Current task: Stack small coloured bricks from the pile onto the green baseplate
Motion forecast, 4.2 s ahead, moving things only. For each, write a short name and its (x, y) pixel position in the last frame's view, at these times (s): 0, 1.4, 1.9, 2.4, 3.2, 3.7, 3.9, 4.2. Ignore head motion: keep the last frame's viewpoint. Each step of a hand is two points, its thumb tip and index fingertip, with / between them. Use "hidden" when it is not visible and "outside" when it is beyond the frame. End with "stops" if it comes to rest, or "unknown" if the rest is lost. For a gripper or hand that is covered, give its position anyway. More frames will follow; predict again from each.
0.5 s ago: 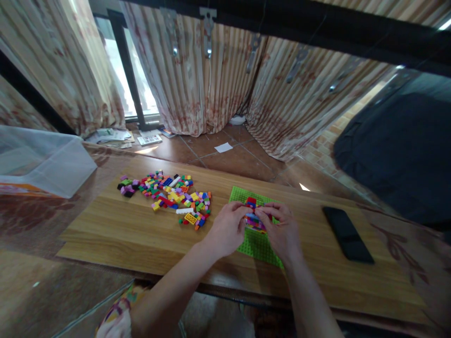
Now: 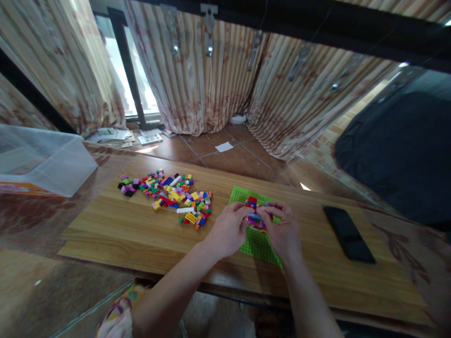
small blue brick: (201, 223) (201, 223) (201, 223) (201, 223) (201, 223) (202, 224) (210, 220) (230, 211)
left hand: (245, 221)/(257, 213) (245, 226)/(258, 214) (246, 226)/(258, 214) (237, 211)/(250, 205) (202, 185)/(206, 179) (204, 187)/(209, 181) (206, 188)/(211, 183) (223, 200)/(227, 198)

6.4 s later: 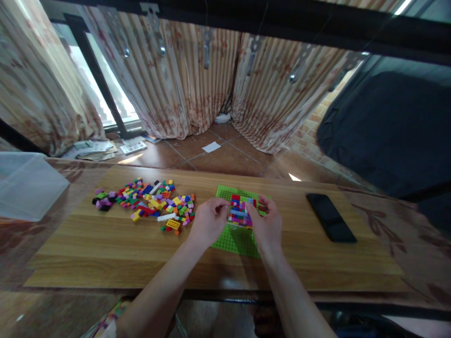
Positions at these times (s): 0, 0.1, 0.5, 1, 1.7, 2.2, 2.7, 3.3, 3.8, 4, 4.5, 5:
left hand: (227, 207)/(233, 209) (228, 209)/(235, 209) (229, 212)/(236, 213) (226, 210)/(232, 211) (184, 203)/(192, 198) (186, 200)/(189, 202) (195, 195)/(198, 198) (223, 206)/(230, 207) (227, 208)/(233, 211) stops
right hand: (248, 203)/(257, 196) (243, 205)/(256, 195) (241, 208)/(250, 193) (241, 205)/(250, 195) (229, 209)/(236, 197) (230, 209)/(235, 198) (231, 208)/(235, 198) (240, 203)/(240, 198) stops

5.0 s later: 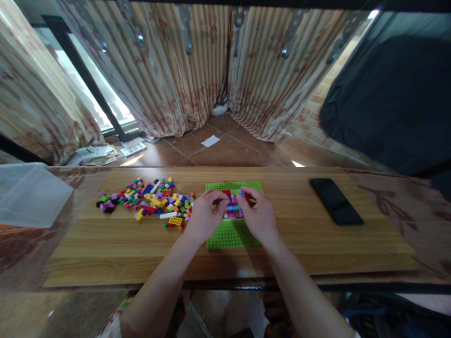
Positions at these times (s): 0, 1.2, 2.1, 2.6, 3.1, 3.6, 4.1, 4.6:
left hand: (226, 200)/(230, 204) (230, 200)/(230, 203) (229, 200)/(229, 205) (227, 199)/(229, 204) (226, 201)/(228, 204) (229, 201)/(228, 201) (229, 203)/(226, 201) (197, 189)/(198, 189)

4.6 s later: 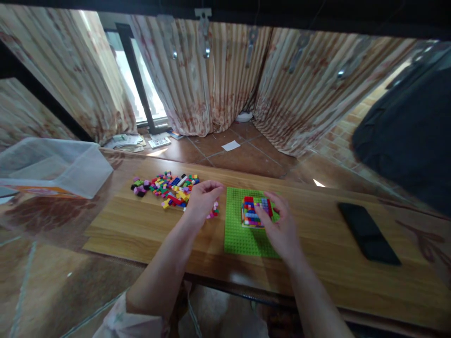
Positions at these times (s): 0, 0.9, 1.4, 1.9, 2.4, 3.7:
left hand: (225, 189)/(225, 190) (204, 206)/(213, 200) (209, 203)/(214, 204) (214, 204)/(218, 204) (247, 209)/(249, 208) (252, 209)/(255, 205)
right hand: (258, 208)/(262, 194) (253, 211)/(259, 200) (254, 210)/(257, 199) (272, 201)/(271, 195) (272, 201)/(269, 197) (253, 207)/(258, 198)

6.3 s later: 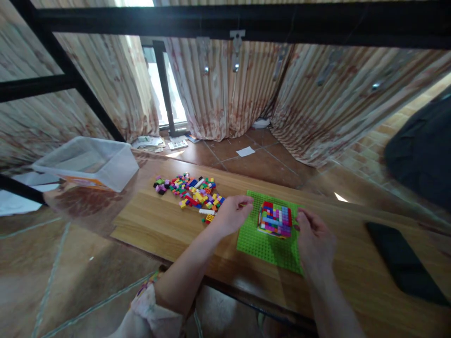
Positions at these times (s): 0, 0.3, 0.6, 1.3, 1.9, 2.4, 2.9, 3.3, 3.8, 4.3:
yellow rectangular brick: (210, 219) (210, 219) (212, 219) (250, 206) (269, 221) (238, 236) (228, 229) stops
left hand: (253, 207)/(258, 207) (222, 211)/(227, 210) (210, 223)/(217, 221) (253, 212)/(252, 211) (271, 220)/(270, 220) (215, 193)/(213, 191) (202, 212)/(206, 211) (206, 213)/(209, 214) (211, 227)/(218, 230) (250, 227)/(250, 229)
right hand: (300, 214)/(297, 210) (295, 219)/(290, 211) (284, 219)/(279, 214) (293, 217)/(289, 211) (264, 228)/(267, 213) (236, 241)/(237, 228) (225, 237)/(228, 221) (229, 234)/(226, 225) (233, 232)/(226, 226) (251, 224)/(245, 218)

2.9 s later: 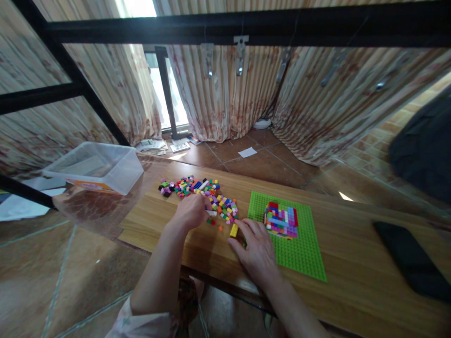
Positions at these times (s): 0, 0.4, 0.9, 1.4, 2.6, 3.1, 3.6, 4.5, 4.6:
left hand: (207, 214)/(211, 212) (211, 214)/(215, 215) (217, 228)/(223, 231) (257, 228)/(256, 230) (265, 219)/(270, 219) (266, 222)/(272, 223) (265, 223)/(271, 226) (238, 198)/(237, 200) (237, 199)/(237, 200)
right hand: (231, 238)/(233, 222) (235, 235)/(232, 226) (240, 233)/(232, 227) (257, 225)/(251, 219) (293, 225)/(287, 225) (292, 225)/(288, 226) (293, 225)/(289, 224) (304, 224)/(298, 221) (305, 224)/(299, 221)

